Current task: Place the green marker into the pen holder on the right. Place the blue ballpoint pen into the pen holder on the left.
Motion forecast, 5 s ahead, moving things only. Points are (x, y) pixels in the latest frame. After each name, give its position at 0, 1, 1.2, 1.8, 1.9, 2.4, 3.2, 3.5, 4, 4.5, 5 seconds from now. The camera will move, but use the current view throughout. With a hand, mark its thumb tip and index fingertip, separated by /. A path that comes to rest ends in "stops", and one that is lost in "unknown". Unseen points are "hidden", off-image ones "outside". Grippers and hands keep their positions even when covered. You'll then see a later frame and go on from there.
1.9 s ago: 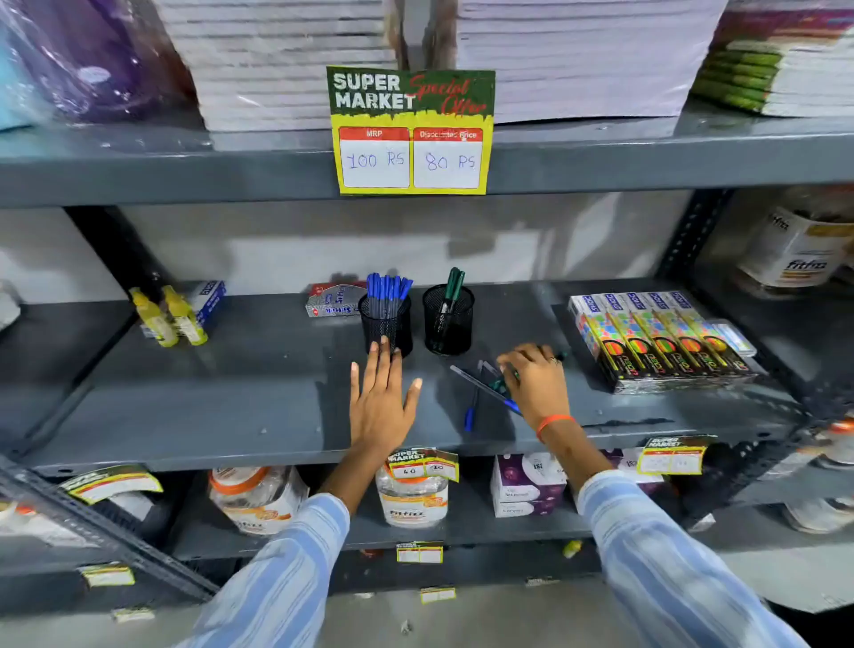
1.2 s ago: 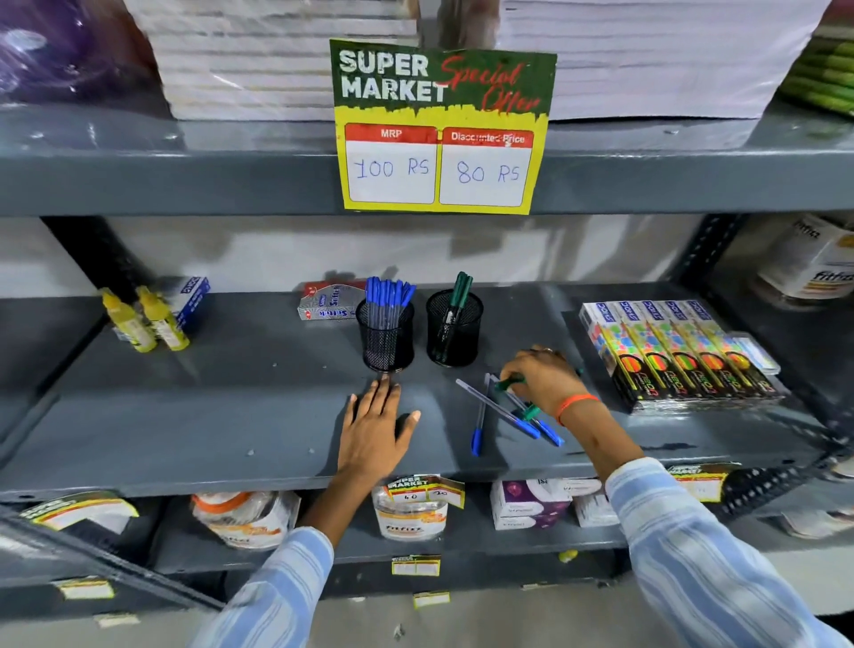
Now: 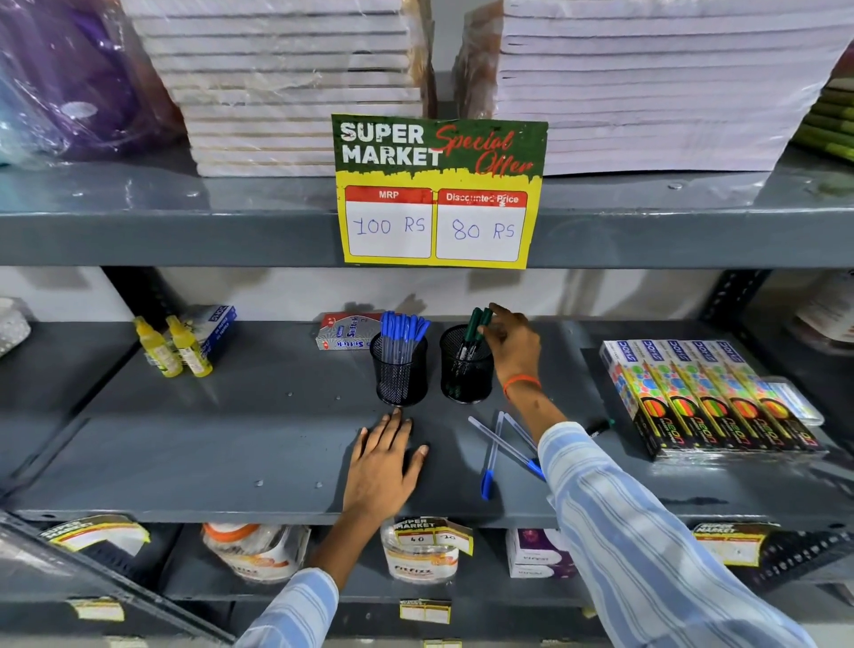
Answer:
green marker: (598, 429) (540, 413) (520, 342) (478, 337) (486, 335) (486, 335) hidden hidden hidden hidden hidden
blue ballpoint pen: (507, 448) (507, 448) (507, 448) (507, 448) (507, 448) (507, 448) (512, 448) (502, 440) (444, 341) (418, 335) (415, 341)
left hand: (420, 444)/(407, 413) (421, 446)/(407, 416) (420, 445)/(406, 416) (420, 443)/(407, 414) (420, 443)/(407, 413) (420, 443)/(407, 415) (419, 444)/(407, 416) (418, 444)/(406, 416) (390, 439)/(379, 409) stops
right hand: (485, 330)/(493, 306) (536, 410)/(533, 399) (523, 329)/(531, 303) (482, 334)/(495, 306) (483, 336)/(505, 305) (501, 343)/(503, 332) (514, 448)/(506, 450) (508, 437)/(498, 442) (445, 346)/(446, 323) (421, 346)/(425, 305) (433, 352)/(431, 337)

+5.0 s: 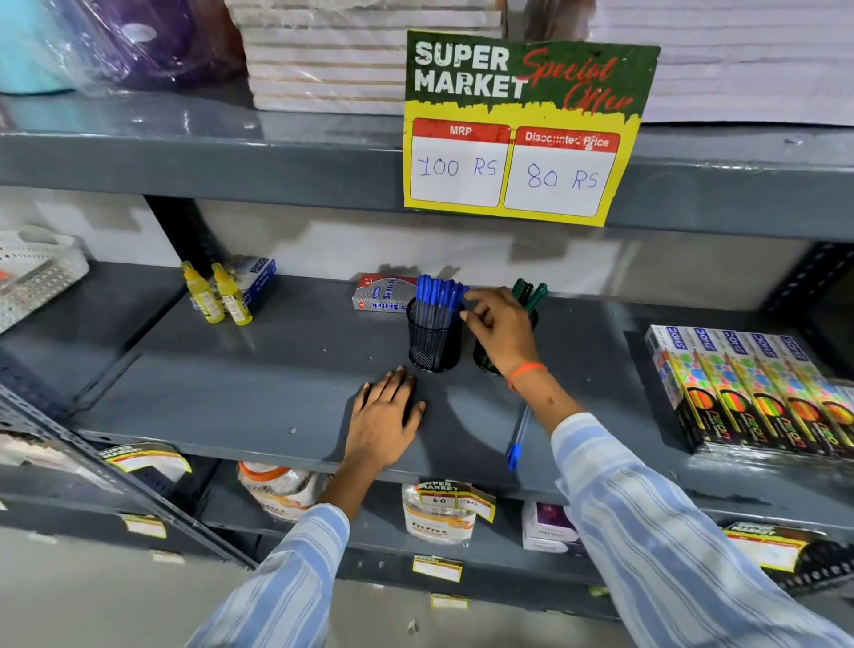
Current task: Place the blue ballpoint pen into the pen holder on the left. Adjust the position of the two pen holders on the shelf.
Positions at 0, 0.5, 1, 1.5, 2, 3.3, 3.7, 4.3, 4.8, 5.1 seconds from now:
blue ballpoint pen: (519, 433) (515, 435) (472, 345) (473, 278) (456, 300) hidden hidden hidden hidden hidden
blue ballpoint pen: (591, 407) (591, 407) hidden hidden hidden (519, 424) (493, 346) (448, 304) hidden hidden
left hand: (419, 400)/(409, 371) (418, 401)/(410, 373) (418, 400)/(408, 373) (418, 399)/(409, 372) (417, 397)/(409, 372) (417, 399)/(409, 373) (417, 398)/(409, 374) (416, 397)/(409, 374) (417, 397)/(408, 373) (449, 381)/(394, 342)
right hand: (471, 320)/(470, 305) (521, 436)/(504, 431) (477, 345)/(477, 340) (474, 276)/(490, 237) (464, 305)/(463, 281) (514, 423)/(500, 417) (494, 332)/(499, 336) (453, 307)/(454, 316) (481, 332)/(480, 326) (482, 369)/(541, 350)

